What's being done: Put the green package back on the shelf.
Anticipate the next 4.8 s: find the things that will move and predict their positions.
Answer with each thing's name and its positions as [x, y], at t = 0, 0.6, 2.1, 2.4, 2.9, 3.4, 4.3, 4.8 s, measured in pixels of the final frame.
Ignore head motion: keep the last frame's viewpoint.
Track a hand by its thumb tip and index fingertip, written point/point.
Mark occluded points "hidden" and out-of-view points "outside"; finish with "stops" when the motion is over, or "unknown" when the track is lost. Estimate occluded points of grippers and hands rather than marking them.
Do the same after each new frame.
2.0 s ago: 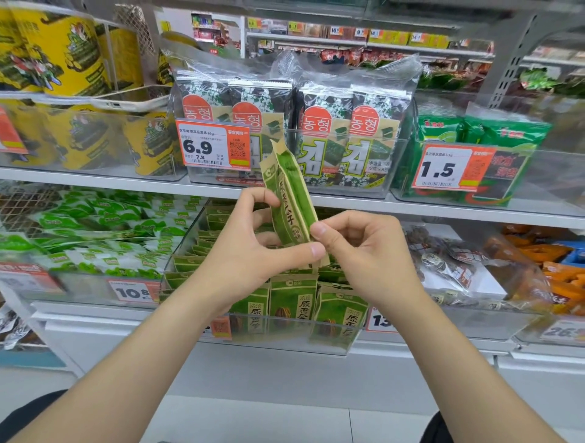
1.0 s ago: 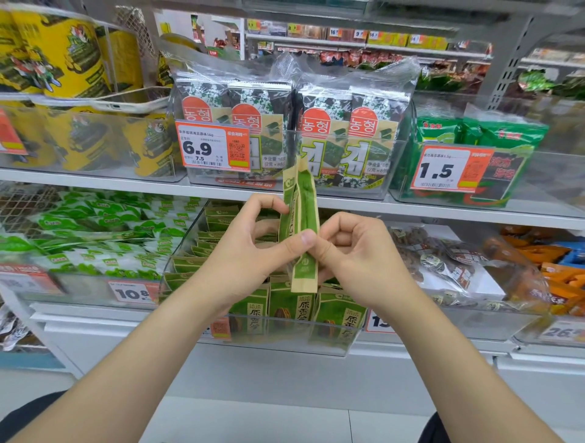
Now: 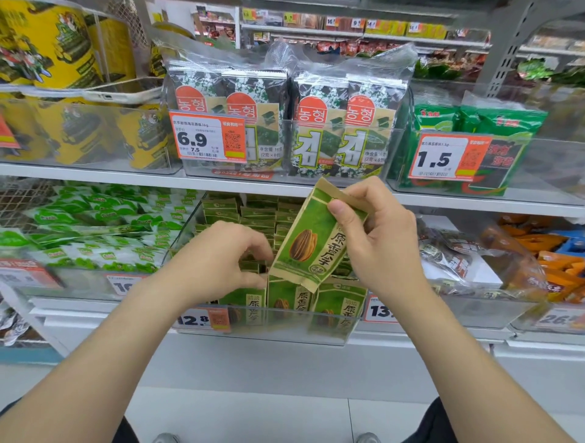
green sunflower seed packet: [317, 236] [301, 261] [293, 266] [293, 266] hidden hidden hidden hidden
green sunflower seed packet: hidden hidden [329, 211] [338, 212] [318, 228] [289, 212] [304, 198] [291, 201]
left hand: [272, 288]/[274, 266] [271, 270]/[272, 270] [274, 253]/[283, 249] [293, 254]/[296, 252] [306, 210]/[317, 195] [296, 181]/[300, 185] [312, 237]/[296, 186] [296, 236]/[278, 183]
right hand: [336, 203]/[342, 208] [309, 234]/[320, 236] [361, 193]/[355, 176] [368, 188]/[364, 167] [348, 174]/[348, 167] [305, 187]/[302, 204] [311, 199]/[314, 244] [302, 228]/[301, 239]

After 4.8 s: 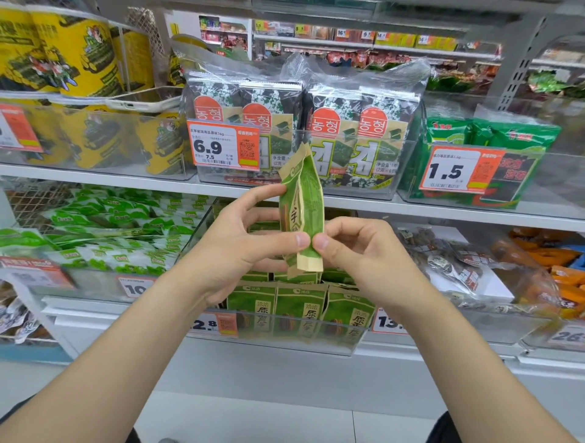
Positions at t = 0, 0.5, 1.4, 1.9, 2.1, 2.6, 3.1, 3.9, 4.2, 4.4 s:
green sunflower seed packet: [303, 210] [294, 249] [309, 260] [282, 221] [304, 190] [310, 200] [317, 214] [326, 212] [313, 246] [324, 232]
left hand: [308, 244]/[291, 191] [292, 222]/[295, 221] [298, 218]/[306, 221] [258, 184]/[263, 191] [308, 219]/[290, 202] [294, 234]/[296, 197] [285, 239]/[312, 223] [293, 245]/[287, 232] [287, 295]/[266, 283] [279, 305]/[277, 301]
right hand: [313, 237]/[312, 248] [319, 228]/[314, 233] [318, 217]/[312, 230] [286, 255]/[309, 238] [311, 228]/[319, 242] [318, 228]/[316, 244] [314, 236]/[338, 186] [337, 216]/[357, 188] [321, 245]/[326, 224] [336, 228]/[345, 210]

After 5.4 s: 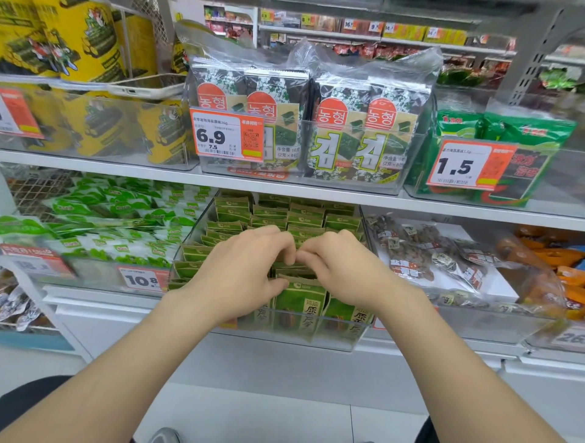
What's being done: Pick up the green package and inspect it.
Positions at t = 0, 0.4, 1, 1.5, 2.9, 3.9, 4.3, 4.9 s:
green sunflower seed packet: hidden [303, 259] [312, 226] [319, 237] [291, 255] [297, 255] [279, 233] [276, 221]
left hand: [292, 275]/[292, 261] [296, 279]/[297, 281] [309, 280]/[297, 274] [276, 209]/[300, 178] [304, 203]/[302, 195] [309, 206]/[307, 214] [271, 183]/[268, 194] [289, 214]/[261, 182]
right hand: [299, 253]/[309, 276] [309, 264]/[308, 254] [339, 199]/[343, 198] [347, 184]/[340, 193] [327, 199]/[310, 196] [332, 205]/[319, 218] [299, 255]/[292, 238] [304, 239]/[296, 235]

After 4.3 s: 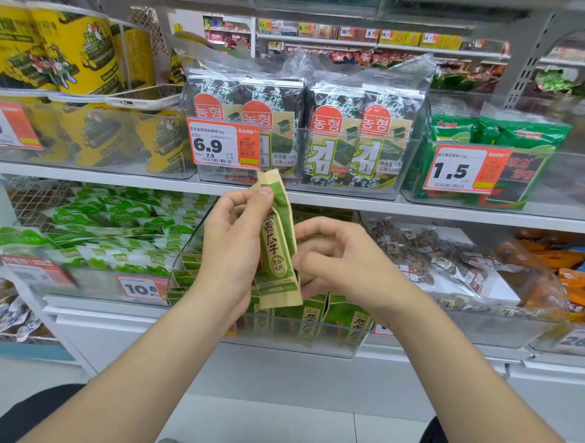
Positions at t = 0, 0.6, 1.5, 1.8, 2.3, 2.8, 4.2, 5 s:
green sunflower seed packet: [276, 240] [272, 228] [291, 215] [292, 212] [283, 242] [315, 243] [299, 212] [302, 208]
left hand: [267, 191]/[264, 202] [285, 221]/[258, 189] [290, 246]/[282, 204] [295, 239]/[281, 205] [252, 195]/[282, 207] [286, 214]/[291, 219] [305, 228]/[286, 212] [304, 245]/[294, 184]
right hand: [296, 262]/[289, 245] [301, 246]/[293, 242] [306, 246]/[301, 242] [308, 248]/[305, 242] [305, 253]/[311, 253] [329, 219]/[326, 215] [311, 221]/[326, 228] [312, 241]/[297, 245]

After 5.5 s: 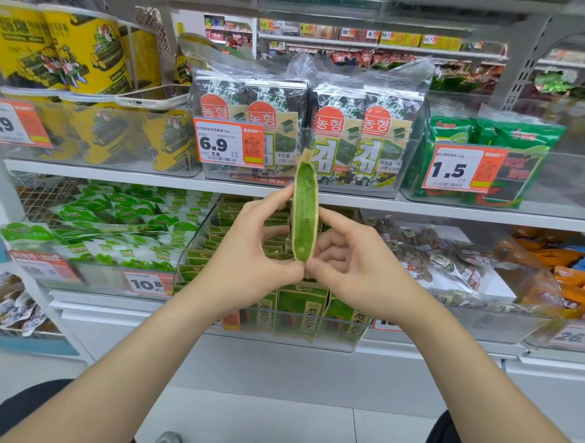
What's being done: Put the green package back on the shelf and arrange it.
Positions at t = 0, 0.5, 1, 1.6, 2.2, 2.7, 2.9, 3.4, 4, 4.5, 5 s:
green sunflower seed packet: [304, 210] [295, 212] [297, 214] [308, 238] [292, 220] [239, 146] [190, 96] outside hidden hidden hidden
left hand: [305, 267]/[303, 183] [302, 266]/[301, 193] [284, 267]/[299, 210] [295, 256]/[306, 231] [270, 213]/[287, 205] [208, 145]/[218, 161] [155, 102]/[171, 107] outside unknown
right hand: [309, 261]/[299, 205] [302, 260]/[308, 201] [305, 252]/[314, 203] [317, 215]/[321, 214] [297, 206]/[295, 202] [234, 157]/[248, 148] [191, 101]/[191, 104] outside unknown

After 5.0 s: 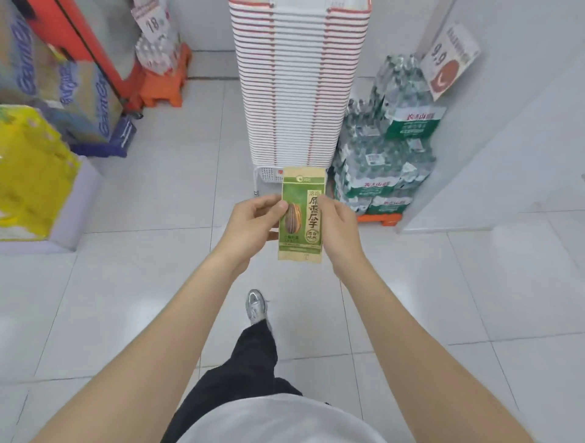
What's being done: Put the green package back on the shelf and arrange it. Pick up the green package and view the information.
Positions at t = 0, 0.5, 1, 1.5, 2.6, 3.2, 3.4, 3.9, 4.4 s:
green sunflower seed packet: [302, 215] [311, 47] outside [309, 9] hidden hidden hidden hidden hidden
left hand: [283, 205]/[292, 204] [300, 36]/[303, 39] outside [298, 2]/[302, 10] [329, 137]/[328, 146] [310, 417]/[313, 418] outside outside unknown
right hand: [319, 199]/[309, 221] [323, 43]/[314, 52] outside outside [327, 165]/[325, 163] outside outside outside unknown

